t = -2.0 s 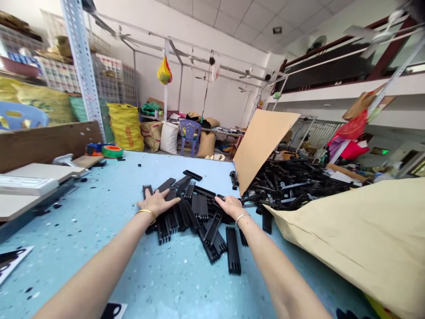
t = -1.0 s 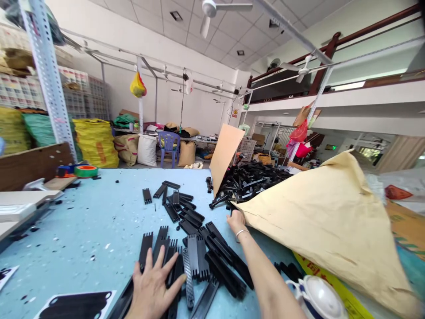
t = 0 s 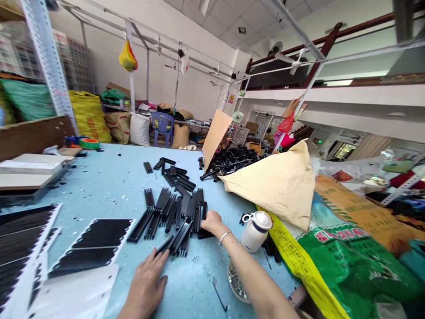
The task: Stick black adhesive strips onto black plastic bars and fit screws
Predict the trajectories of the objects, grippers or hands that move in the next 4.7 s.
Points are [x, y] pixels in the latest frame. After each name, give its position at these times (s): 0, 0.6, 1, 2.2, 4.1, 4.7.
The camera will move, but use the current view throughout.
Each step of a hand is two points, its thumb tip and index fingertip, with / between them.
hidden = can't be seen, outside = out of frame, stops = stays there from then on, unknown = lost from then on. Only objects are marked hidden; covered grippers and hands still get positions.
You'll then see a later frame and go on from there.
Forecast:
black plastic bar: [207, 233] [212, 238] [194, 277] outside outside outside
black plastic bar: hidden [154, 264] [154, 264] [154, 264] [162, 286] [171, 299]
left hand: [161, 277]/[170, 255] [153, 301]/[159, 280] outside outside [137, 310]/[145, 290] [160, 274]/[162, 257]
right hand: [202, 219]/[205, 215] [216, 237]/[218, 231] [211, 283]/[205, 279] [206, 302]/[203, 303] [209, 310]/[203, 299] [176, 304]/[179, 298]

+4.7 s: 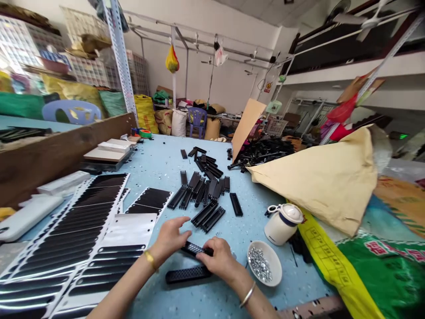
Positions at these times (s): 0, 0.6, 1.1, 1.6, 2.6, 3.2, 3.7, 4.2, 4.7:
black plastic bar: [189, 276] [189, 276] [189, 276] [189, 276] [189, 276] [189, 276] [189, 276] [191, 291] [191, 290]
black plastic bar: [196, 251] [188, 260] [188, 263] [188, 263] [188, 263] [188, 263] [188, 263] [190, 279] [191, 279]
black plastic bar: [203, 213] [195, 222] [195, 234] [195, 240] [190, 247] [190, 247] [192, 252] [190, 270] [192, 268]
black plastic bar: [213, 220] [213, 220] [213, 220] [213, 220] [194, 226] [193, 227] [192, 244] [190, 260] [193, 258]
left hand: [189, 231]/[191, 220] [179, 234]/[185, 224] [188, 234]/[184, 234] [184, 243]/[189, 240] [185, 233]/[194, 223] [179, 233]/[186, 227] [185, 244]/[192, 244] [179, 244]/[187, 249] [201, 227]/[198, 216]
right hand: [200, 256]/[202, 254] [197, 255]/[200, 250] [205, 225]/[209, 229] [217, 223]/[215, 223] [204, 228]/[200, 228] [203, 222]/[205, 221] [206, 229]/[206, 235] [209, 250]/[206, 260] [217, 243]/[212, 244]

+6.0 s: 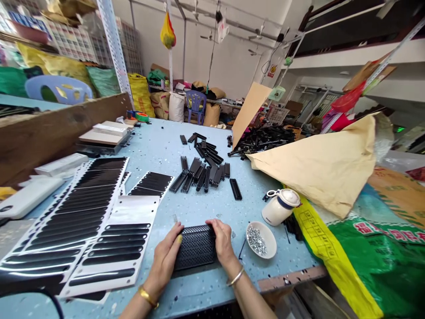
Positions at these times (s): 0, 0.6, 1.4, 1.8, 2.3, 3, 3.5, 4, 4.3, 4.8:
black plastic bar: [195, 261] [191, 264] [193, 272] stops
black plastic bar: [195, 252] [192, 253] [193, 261] stops
pinch of small silver nuts: hidden hidden [255, 234] [256, 237] [209, 241] [193, 244] [190, 250] [196, 245] stops
left hand: [178, 235]/[183, 226] [175, 234]/[178, 225] [174, 235]/[181, 231] [174, 236]/[180, 229] [175, 236]/[182, 228] [179, 239]/[180, 221] [172, 235]/[177, 221] [179, 233]/[186, 224] [179, 232]/[186, 225] [188, 241]/[194, 238]
right hand: [216, 217]/[206, 223] [254, 232]/[251, 228] [259, 233]/[253, 234] [259, 233]/[256, 236] [211, 239]/[206, 245] [195, 244]/[189, 249] [194, 251]/[190, 259] [200, 237]/[193, 238] [211, 230]/[204, 231] [205, 233]/[204, 234]

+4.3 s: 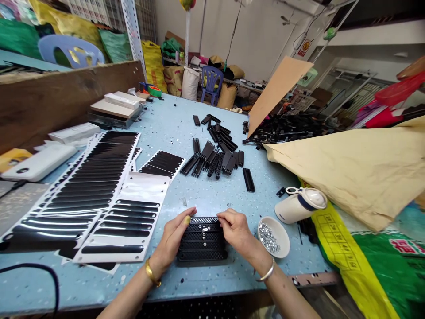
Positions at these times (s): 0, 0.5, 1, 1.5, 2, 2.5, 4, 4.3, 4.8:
left hand: [189, 217]/[196, 210] [197, 226]/[203, 224] [186, 224]/[190, 209] [195, 226]/[200, 221] [194, 221]/[198, 222] [187, 229]/[199, 223] [177, 229]/[191, 220] [176, 226]/[191, 221] [180, 225]/[192, 219]
right hand: [221, 219]/[214, 219] [215, 220]/[213, 221] [226, 222]/[219, 222] [223, 224]/[215, 220] [223, 229]/[213, 221] [227, 230]/[214, 219] [235, 230]/[223, 222] stops

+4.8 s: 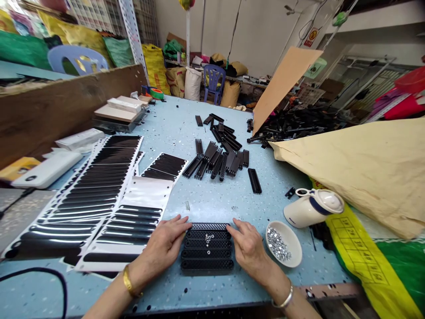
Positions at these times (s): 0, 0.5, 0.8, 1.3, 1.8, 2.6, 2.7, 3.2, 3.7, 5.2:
left hand: [182, 231]/[195, 224] [192, 224]/[192, 231] [189, 222]/[197, 220] [188, 226]/[199, 223] [196, 220]/[199, 224] [177, 234]/[193, 224] [173, 235]/[192, 225] [169, 235]/[191, 226] [186, 246]/[210, 235] [181, 249]/[202, 237]
right hand: [239, 235]/[226, 226] [239, 235]/[226, 226] [239, 235]/[225, 226] [238, 235]/[224, 226] [238, 235]/[224, 226] [239, 236]/[225, 226] [239, 236]/[226, 227] [239, 235]/[226, 226] [227, 248]/[213, 234] [225, 245]/[215, 234]

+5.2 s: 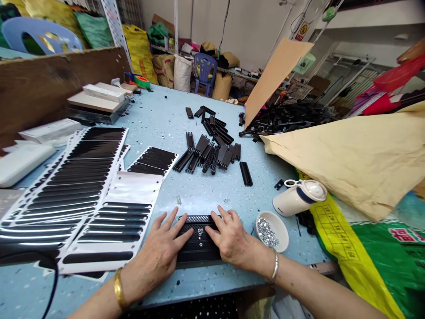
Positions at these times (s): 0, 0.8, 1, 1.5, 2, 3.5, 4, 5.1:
left hand: [172, 244]/[194, 231] [171, 243]/[195, 230] [171, 243]/[194, 230] [158, 243]/[183, 229] [164, 245]/[184, 230] [175, 255]/[198, 238] [167, 252]/[188, 238] [164, 256]/[187, 239]
right hand: [217, 238]/[208, 227] [231, 237]/[221, 228] [234, 235]/[222, 228] [239, 241]/[221, 228] [238, 241]/[220, 228] [220, 251]/[207, 235] [220, 251]/[207, 236] [236, 249]/[222, 237]

